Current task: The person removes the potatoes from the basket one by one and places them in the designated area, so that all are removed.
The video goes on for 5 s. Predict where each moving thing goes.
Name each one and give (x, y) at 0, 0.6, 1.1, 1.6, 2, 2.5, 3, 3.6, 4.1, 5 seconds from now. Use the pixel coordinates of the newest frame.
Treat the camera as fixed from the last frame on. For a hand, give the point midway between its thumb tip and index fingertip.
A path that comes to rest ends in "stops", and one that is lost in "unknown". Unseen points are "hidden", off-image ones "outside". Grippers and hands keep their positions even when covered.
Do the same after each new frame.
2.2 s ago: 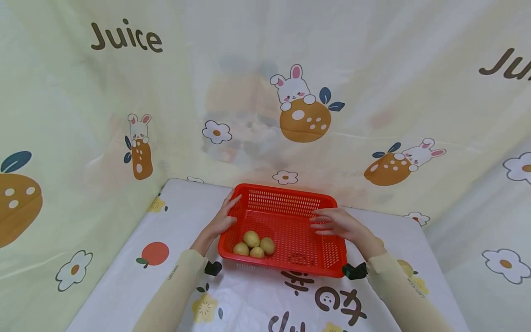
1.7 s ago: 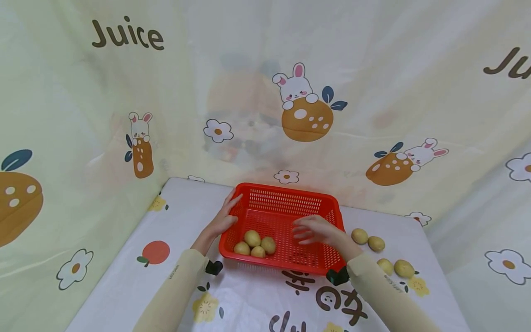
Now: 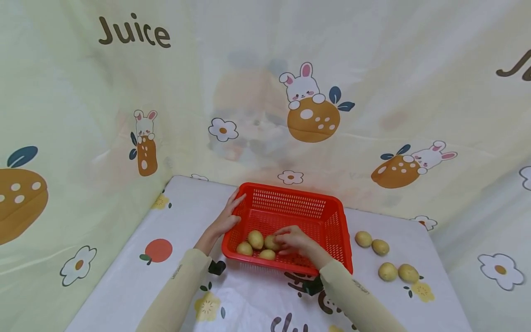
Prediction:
brownish potato: (271, 243) (305, 227) (349, 230) (379, 258) (390, 277) (390, 291) stops
right hand: (282, 234) (316, 221) (360, 223) (387, 253) (401, 272) (400, 284) (407, 281) (396, 242) (358, 212) (294, 216)

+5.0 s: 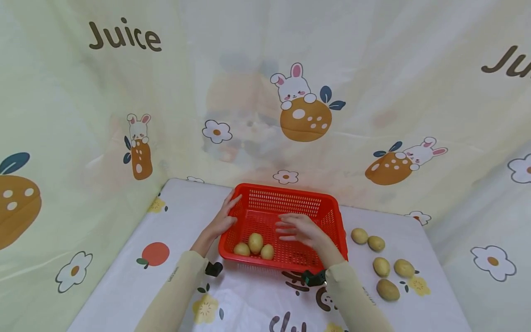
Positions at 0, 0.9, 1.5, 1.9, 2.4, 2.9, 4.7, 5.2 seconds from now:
small yellow potato: (267, 252) (267, 252) (266, 253) (266, 248) (290, 231) (321, 228) (397, 300) (395, 310)
right hand: (289, 216) (276, 228) (273, 239) (276, 232) (301, 216) (335, 213) (410, 283) (402, 291)

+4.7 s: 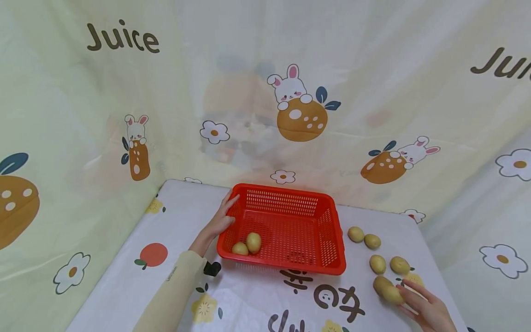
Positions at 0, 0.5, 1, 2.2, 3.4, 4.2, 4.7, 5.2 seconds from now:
small yellow potato: (393, 295) (391, 305) (398, 309) stops
large yellow potato: (253, 243) (253, 243) (253, 243) (253, 243) (253, 243) (251, 240) (251, 240) (261, 228)
right hand: (406, 280) (398, 287) (407, 284) (349, 220) (274, 225) (261, 230) (260, 233) (271, 222)

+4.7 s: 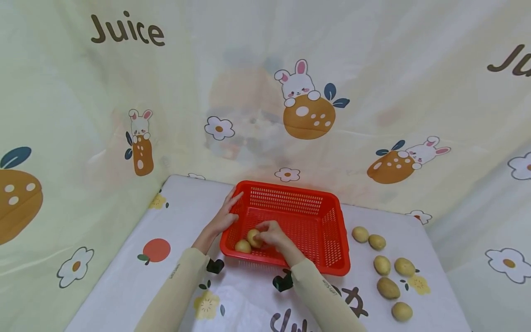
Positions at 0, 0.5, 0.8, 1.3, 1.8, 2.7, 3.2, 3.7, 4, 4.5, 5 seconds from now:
large yellow potato: (255, 238) (265, 227) (275, 220) (309, 213) (361, 226) (431, 273) (432, 284) (427, 286) (419, 285) stops
right hand: (264, 231) (274, 220) (286, 212) (320, 206) (370, 218) (436, 263) (436, 275) (435, 280) (447, 278) (433, 255) (390, 234)

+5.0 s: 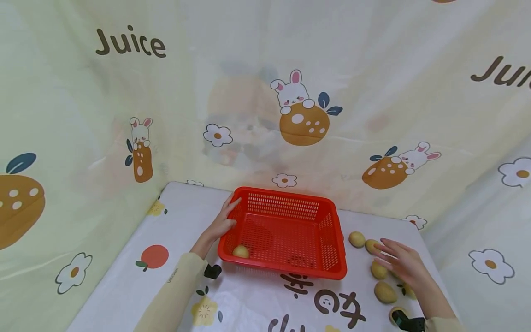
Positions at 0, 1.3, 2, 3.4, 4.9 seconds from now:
round yellow potato: (241, 252) (241, 252) (241, 252) (240, 251) (306, 225)
right hand: (385, 237) (315, 213) (273, 223) (249, 242) (319, 217)

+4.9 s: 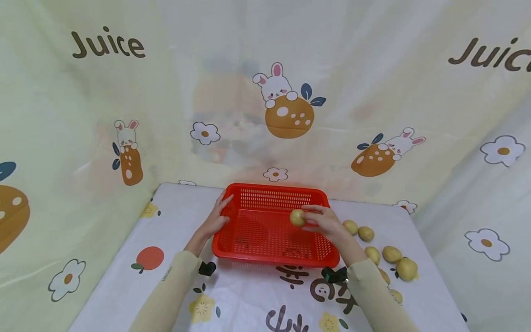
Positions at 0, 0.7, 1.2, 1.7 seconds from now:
round yellow potato: (298, 218) (379, 233) hidden hidden
right hand: (310, 209) (388, 226) unknown

